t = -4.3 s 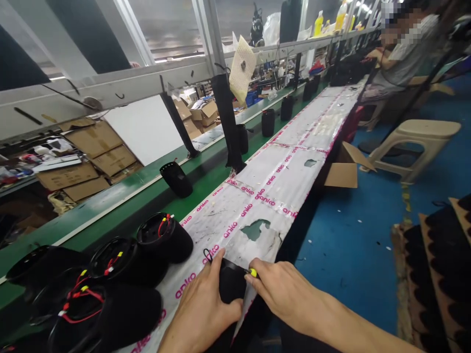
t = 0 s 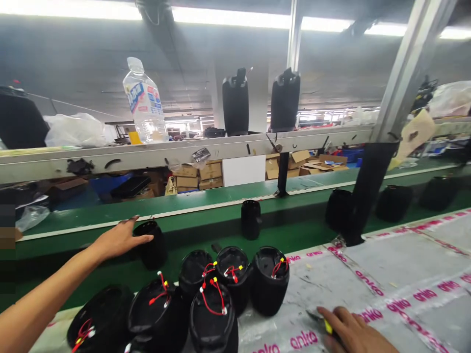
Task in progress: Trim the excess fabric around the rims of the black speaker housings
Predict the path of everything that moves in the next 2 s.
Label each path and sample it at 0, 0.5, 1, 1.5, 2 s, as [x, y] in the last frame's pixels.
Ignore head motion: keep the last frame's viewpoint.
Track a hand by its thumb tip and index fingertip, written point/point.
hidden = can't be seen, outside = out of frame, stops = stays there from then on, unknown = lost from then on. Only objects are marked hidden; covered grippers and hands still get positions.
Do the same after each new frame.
black fabric-covered speaker housing: [151, 245] [204, 223] [261, 199] [386, 245] [422, 251]
black fabric-covered speaker housing: [251, 219] [245, 216] [283, 212] [412, 239] [420, 250]

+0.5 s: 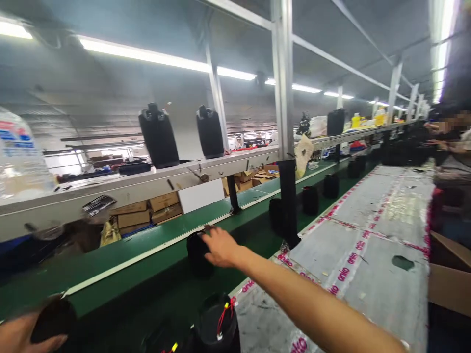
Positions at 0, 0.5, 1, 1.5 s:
black fabric-covered speaker housing: [134, 285] [194, 240] [309, 249] [326, 256]
black fabric-covered speaker housing: [200, 252] [236, 237] [326, 235] [331, 245]
right hand: [207, 255]/[203, 237] [247, 247]/[244, 234] [330, 236]/[327, 227] [332, 238]/[328, 225]

